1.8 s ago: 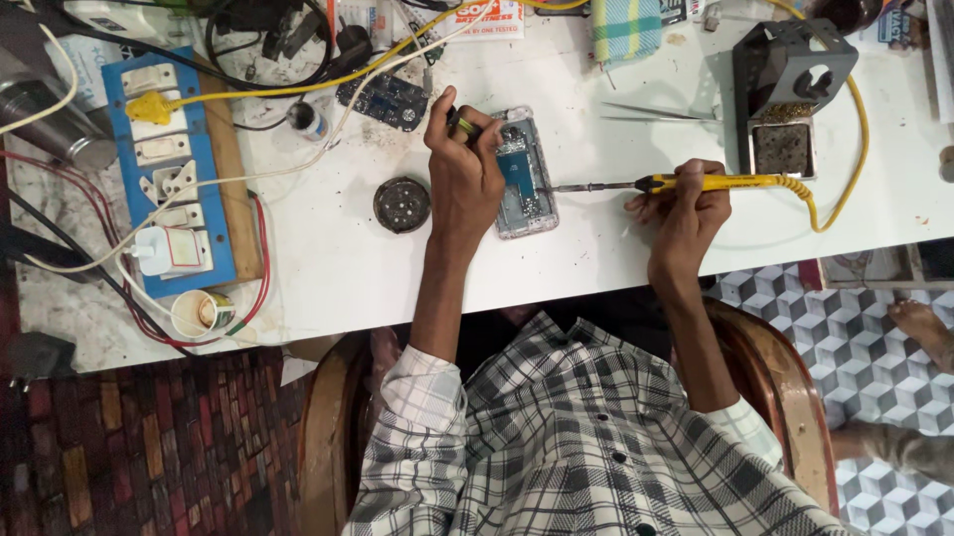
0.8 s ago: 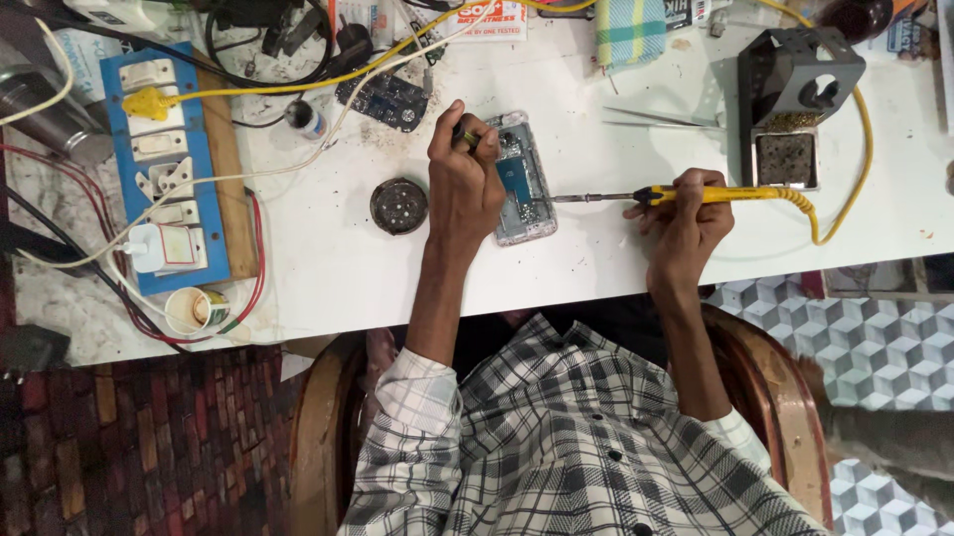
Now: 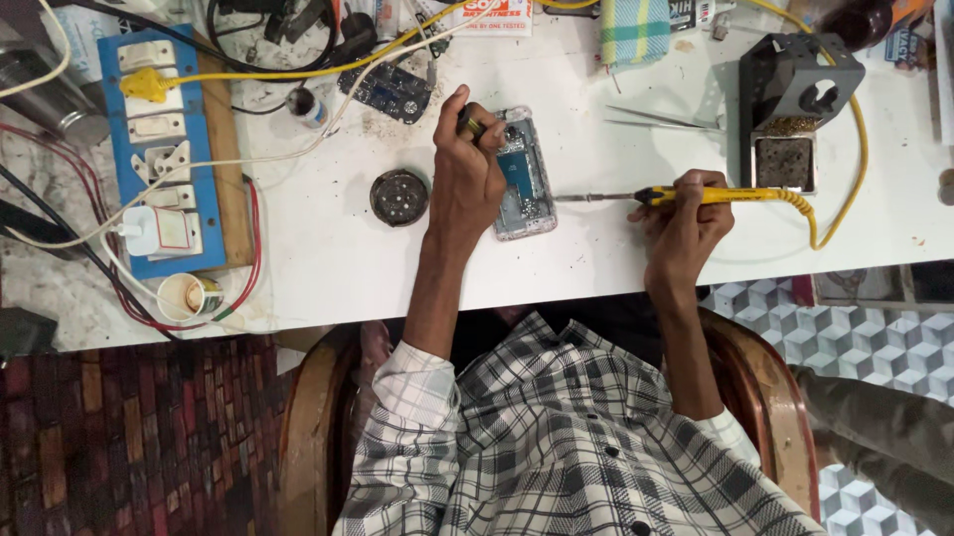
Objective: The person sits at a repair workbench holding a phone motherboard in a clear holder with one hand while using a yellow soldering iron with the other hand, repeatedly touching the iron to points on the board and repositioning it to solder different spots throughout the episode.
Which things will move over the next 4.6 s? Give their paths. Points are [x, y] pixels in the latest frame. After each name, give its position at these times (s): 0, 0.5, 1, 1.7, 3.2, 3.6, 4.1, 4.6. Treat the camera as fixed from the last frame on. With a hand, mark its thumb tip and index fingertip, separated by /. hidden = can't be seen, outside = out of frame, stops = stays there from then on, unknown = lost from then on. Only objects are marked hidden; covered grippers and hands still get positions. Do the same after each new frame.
small green and black screwdriver: [475, 128] [480, 127] [479, 127] [477, 120] [473, 127] [467, 131] [484, 131] [503, 118]
blue phone motherboard: [516, 173] [516, 173] [516, 173] [516, 173] [516, 173] [525, 177] [534, 182] [539, 181]
clear phone frame holder: [519, 174] [519, 174] [519, 174] [519, 174] [519, 174] [529, 178] [535, 185] [534, 186]
left hand: [488, 130]/[458, 89] [498, 130]/[475, 95] [495, 130]/[470, 89] [493, 119]/[467, 81] [490, 125]/[457, 91] [484, 127]/[447, 95] [502, 136]/[473, 100] [516, 123]/[495, 81]

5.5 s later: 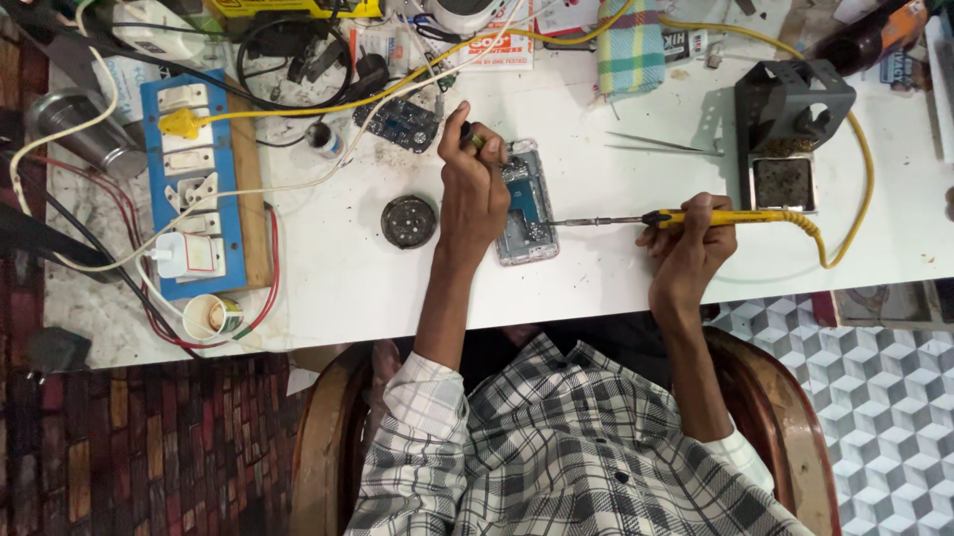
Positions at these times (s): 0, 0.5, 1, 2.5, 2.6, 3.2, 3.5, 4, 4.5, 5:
yellow soldering iron: [674, 219] [682, 221] [690, 213] [687, 241] [682, 243] [679, 234] [680, 237] [680, 229] [664, 205] [669, 203]
small green and black screwdriver: [475, 141] [448, 164] [474, 156] [462, 173] [454, 175] [470, 154] [479, 153] [485, 137] [463, 111] [465, 109]
left hand: [488, 141]/[462, 103] [466, 155]/[428, 127] [487, 150]/[454, 125] [478, 167]/[444, 139] [474, 166]/[439, 139] [489, 156]/[454, 118] [498, 152]/[468, 112] [502, 138]/[474, 95] [478, 112]/[451, 72] [479, 113]/[453, 70]
right hand: [707, 195]/[685, 217] [717, 201]/[691, 216] [720, 189]/[699, 212] [719, 220]/[695, 237] [714, 221]/[694, 239] [704, 210]/[688, 232] [706, 210]/[689, 232] [704, 204]/[685, 224] [692, 180]/[674, 203] [696, 175]/[679, 200]

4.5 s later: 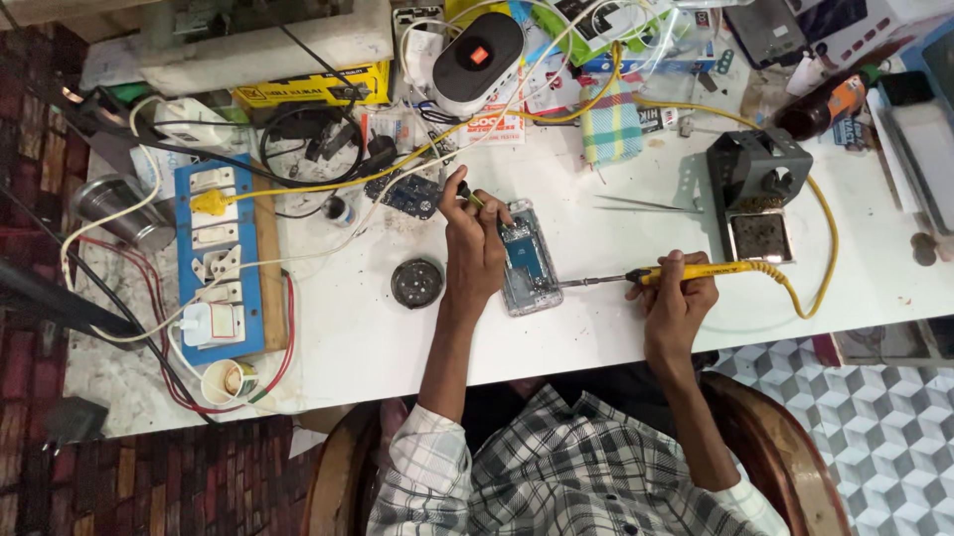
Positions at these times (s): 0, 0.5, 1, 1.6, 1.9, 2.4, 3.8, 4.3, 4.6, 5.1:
small green and black screwdriver: [475, 201] [478, 199] [479, 212] [478, 226] [480, 226] [480, 221] [486, 225] [483, 228] [483, 222] [482, 217]
left hand: [489, 202]/[465, 170] [490, 202]/[467, 169] [488, 218]/[469, 179] [484, 235]/[478, 198] [486, 229]/[473, 196] [486, 227]/[476, 197] [490, 237]/[483, 206] [487, 239]/[479, 202] [488, 231]/[483, 195] [486, 230]/[479, 193]

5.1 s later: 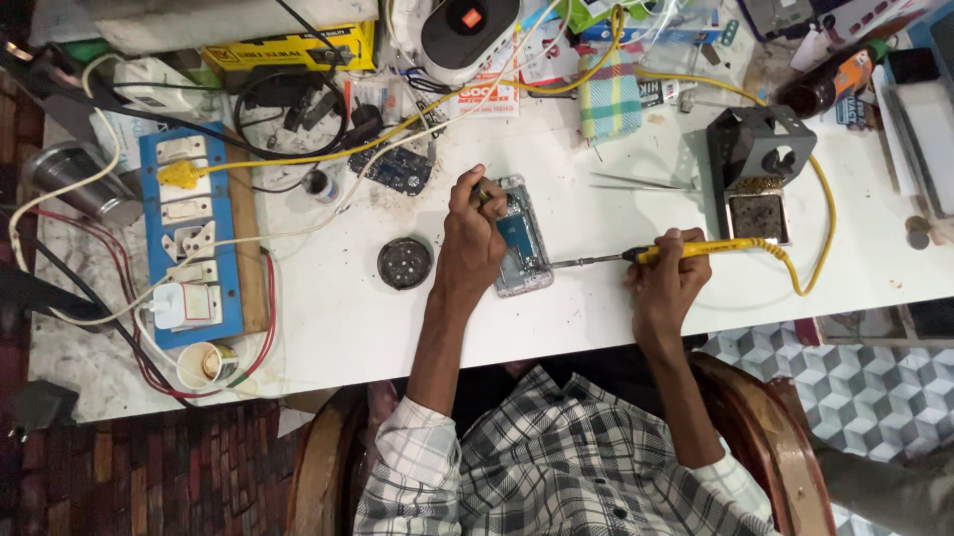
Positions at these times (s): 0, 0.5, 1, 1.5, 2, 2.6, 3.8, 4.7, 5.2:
yellow soldering iron: [654, 253] [664, 257] [679, 265] stops
small green and black screwdriver: [484, 197] [480, 195] [477, 202] [520, 185] [470, 188] [478, 188] [485, 195] stops
left hand: [487, 209]/[482, 170] [487, 203]/[472, 162] [491, 205]/[467, 171] [534, 187]/[510, 150] [485, 188]/[453, 154] [492, 188]/[465, 155] [499, 195]/[473, 160] stops
right hand: [675, 228]/[663, 249] [692, 237]/[673, 256] [706, 244]/[687, 260] [707, 240]/[691, 256] [715, 241]/[694, 256] [719, 243]/[694, 258] [706, 243]/[687, 259] stops

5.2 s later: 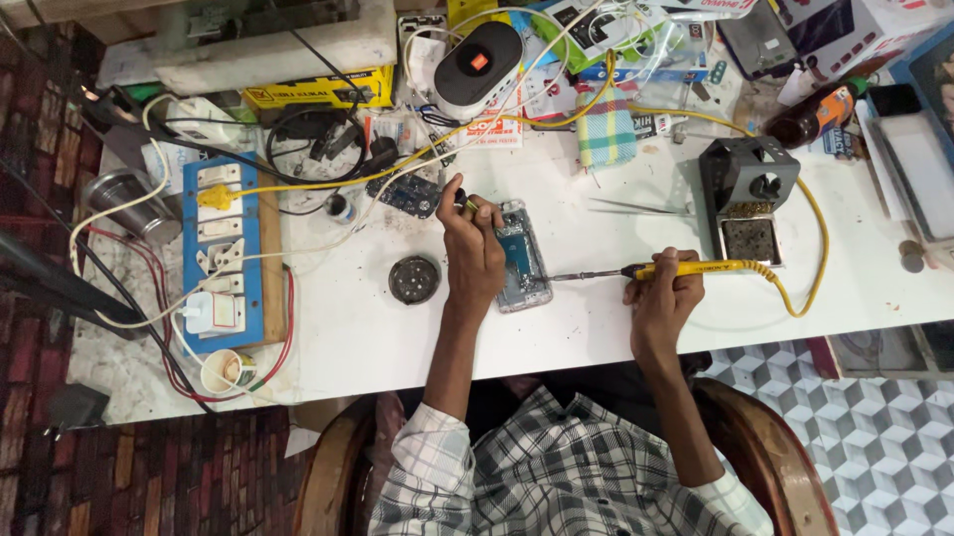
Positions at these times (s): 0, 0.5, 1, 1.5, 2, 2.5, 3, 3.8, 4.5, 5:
yellow soldering iron: [653, 270] [654, 266] [648, 262] [646, 264] [666, 271] [661, 269] [662, 271] [647, 265] [620, 251] [621, 249]
small green and black screwdriver: [471, 207] [469, 201] [473, 200] [469, 196] [465, 216] [466, 237] [463, 213] [464, 206] [455, 202] [455, 203]
left hand: [483, 206]/[461, 176] [484, 201]/[462, 174] [485, 200]/[460, 172] [481, 198]/[457, 168] [476, 214]/[451, 187] [473, 241]/[452, 208] [475, 218]/[451, 188] [475, 212]/[455, 178] [461, 207]/[462, 187] [461, 206]/[464, 198]
right hand: [673, 249]/[658, 263] [675, 247]/[660, 263] [670, 242]/[655, 258] [667, 245]/[653, 259] [701, 254]/[676, 264] [688, 249]/[670, 265] [690, 253]/[670, 268] [672, 246]/[655, 263] [644, 231]/[624, 246] [642, 227]/[626, 245]

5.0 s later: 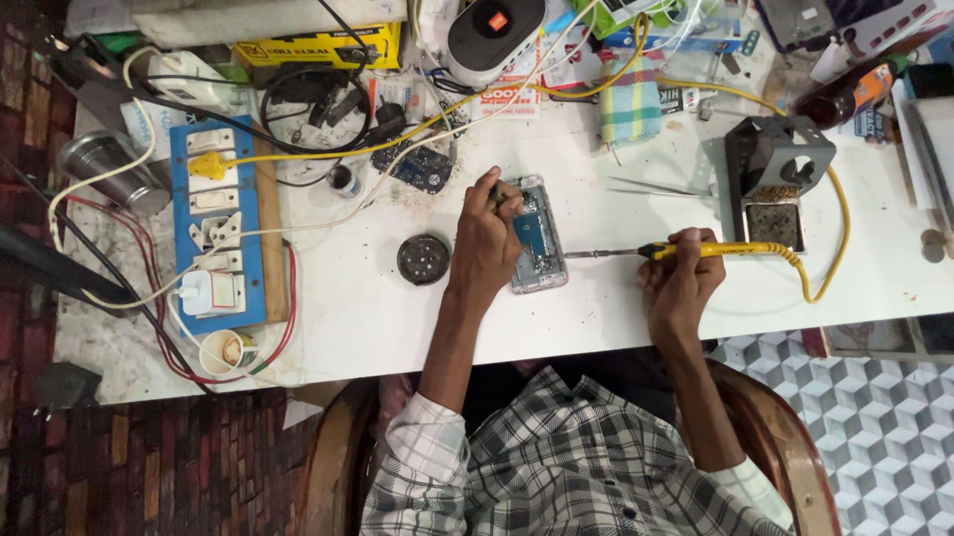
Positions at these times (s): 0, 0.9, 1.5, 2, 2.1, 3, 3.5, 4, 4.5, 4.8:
small green and black screwdriver: [499, 198] [489, 191] [484, 184] [475, 183] [482, 186] [492, 201] [483, 187] [486, 194] [490, 195] [494, 196]
left hand: [505, 201]/[508, 192] [496, 196]/[506, 208] [491, 193]/[490, 178] [488, 185]/[466, 157] [491, 189]/[471, 159] [501, 202]/[485, 170] [489, 193]/[490, 177] [493, 198]/[495, 182] [493, 208]/[494, 177] [497, 211]/[498, 178]
right hand: [694, 229]/[674, 247] [684, 221]/[664, 243] [682, 214]/[666, 236] [692, 223]/[675, 243] [694, 226]/[677, 247] [708, 238]/[687, 254] [689, 221]/[671, 240] [698, 226]/[678, 243] stops

